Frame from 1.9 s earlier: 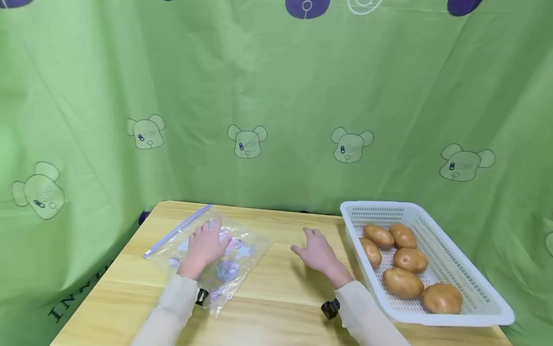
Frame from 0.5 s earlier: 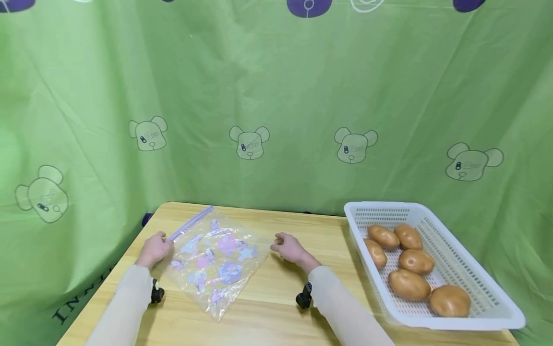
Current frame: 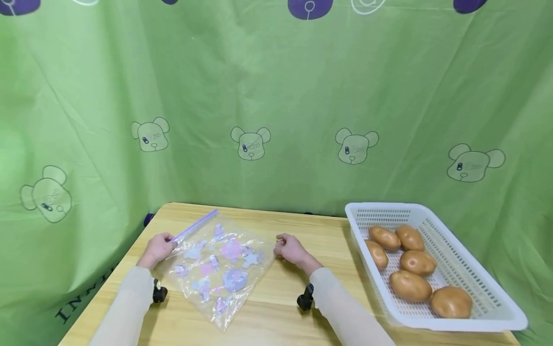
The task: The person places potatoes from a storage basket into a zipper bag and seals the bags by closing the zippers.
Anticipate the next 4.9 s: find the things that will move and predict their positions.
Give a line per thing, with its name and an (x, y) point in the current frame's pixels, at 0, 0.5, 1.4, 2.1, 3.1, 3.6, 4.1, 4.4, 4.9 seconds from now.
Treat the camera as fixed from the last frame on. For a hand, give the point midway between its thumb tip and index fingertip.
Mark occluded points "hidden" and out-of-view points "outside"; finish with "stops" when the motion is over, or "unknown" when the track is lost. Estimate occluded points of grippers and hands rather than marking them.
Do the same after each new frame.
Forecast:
clear patterned zipper bag: (219, 263) (224, 261) (243, 251) (257, 253) (266, 259) (264, 261) (259, 265) stops
left hand: (192, 242) (196, 234) (219, 212) (238, 211) (236, 213) (240, 215) (239, 212) (244, 212) (253, 210)
right hand: (289, 243) (295, 248) (303, 246) (299, 206) (313, 203) (316, 207) (316, 204) (308, 213) (301, 221)

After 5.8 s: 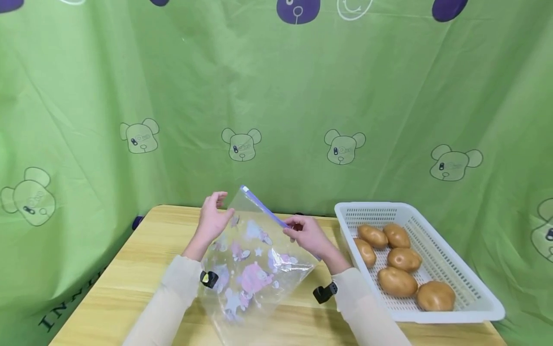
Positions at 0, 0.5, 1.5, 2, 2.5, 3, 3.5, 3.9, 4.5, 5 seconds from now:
clear patterned zipper bag: (250, 263) (246, 262) (250, 266) (250, 266) (252, 264) (255, 264) (260, 266) (264, 262) (264, 256) (261, 251)
left hand: (246, 202) (273, 220) (283, 233) (285, 236) (285, 231) (284, 233) (291, 238) (280, 237) (276, 243) (265, 233)
right hand: (296, 227) (291, 236) (285, 255) (286, 259) (295, 255) (299, 254) (303, 249) (312, 242) (315, 240) (316, 233)

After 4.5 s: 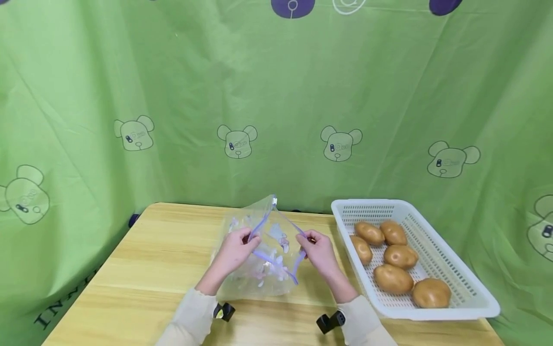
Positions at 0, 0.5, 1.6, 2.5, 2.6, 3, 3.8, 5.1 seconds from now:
clear patterned zipper bag: (259, 254) (257, 249) (255, 252) (251, 257) (248, 256) (247, 257) (245, 259) (238, 260)
left hand: (271, 240) (260, 231) (245, 225) (259, 228) (259, 228) (259, 227) (263, 229) (259, 228)
right hand: (311, 237) (312, 230) (311, 230) (303, 237) (305, 234) (324, 217) (366, 229) (368, 243)

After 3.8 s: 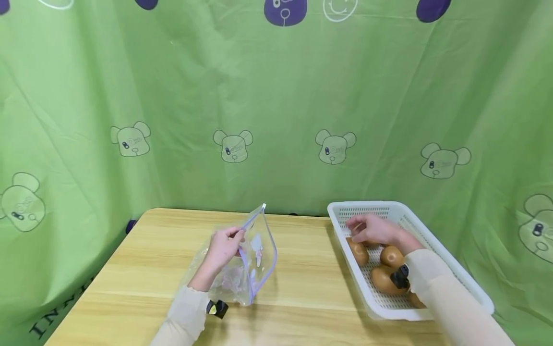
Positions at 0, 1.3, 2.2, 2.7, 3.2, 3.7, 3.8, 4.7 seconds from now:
brown potato: (357, 252) (357, 250) (359, 247) (362, 230) (357, 223) (336, 220) (330, 221) (285, 236)
right hand: (361, 230) (364, 244) (368, 241) (373, 228) (368, 217) (348, 217) (343, 220) (298, 233)

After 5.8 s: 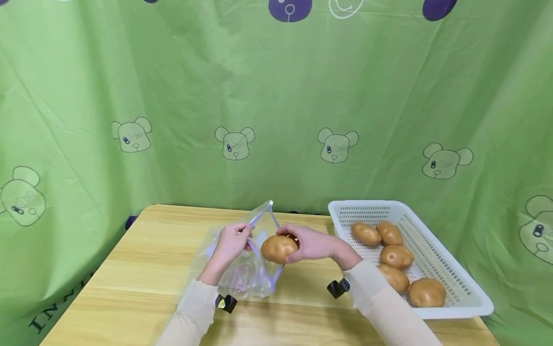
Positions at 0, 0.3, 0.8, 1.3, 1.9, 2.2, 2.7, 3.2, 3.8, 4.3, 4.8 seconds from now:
brown potato: (280, 249) (277, 252) (276, 252) (272, 253) (270, 253) (270, 254) (255, 266) (251, 269) (249, 270) stops
right hand: (295, 246) (291, 248) (289, 248) (284, 249) (286, 246) (287, 245) (308, 236) (358, 235) (394, 258) (396, 270) (395, 269)

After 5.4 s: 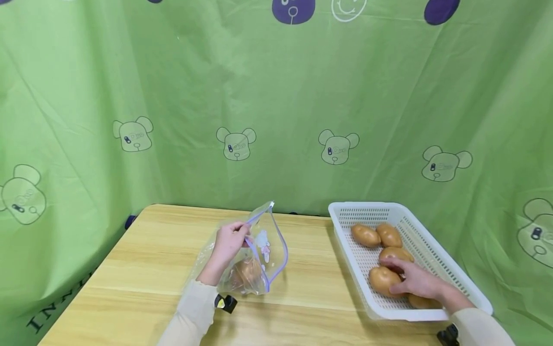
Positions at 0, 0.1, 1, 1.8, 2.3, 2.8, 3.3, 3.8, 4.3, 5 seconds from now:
brown potato: (386, 281) (386, 281) (393, 268) (363, 251) (339, 245) (307, 243) (286, 241) (278, 247) (276, 249) (272, 255)
right hand: (394, 272) (395, 273) (398, 265) (370, 244) (346, 240) (314, 238) (293, 235) (289, 240) (285, 244) (285, 248)

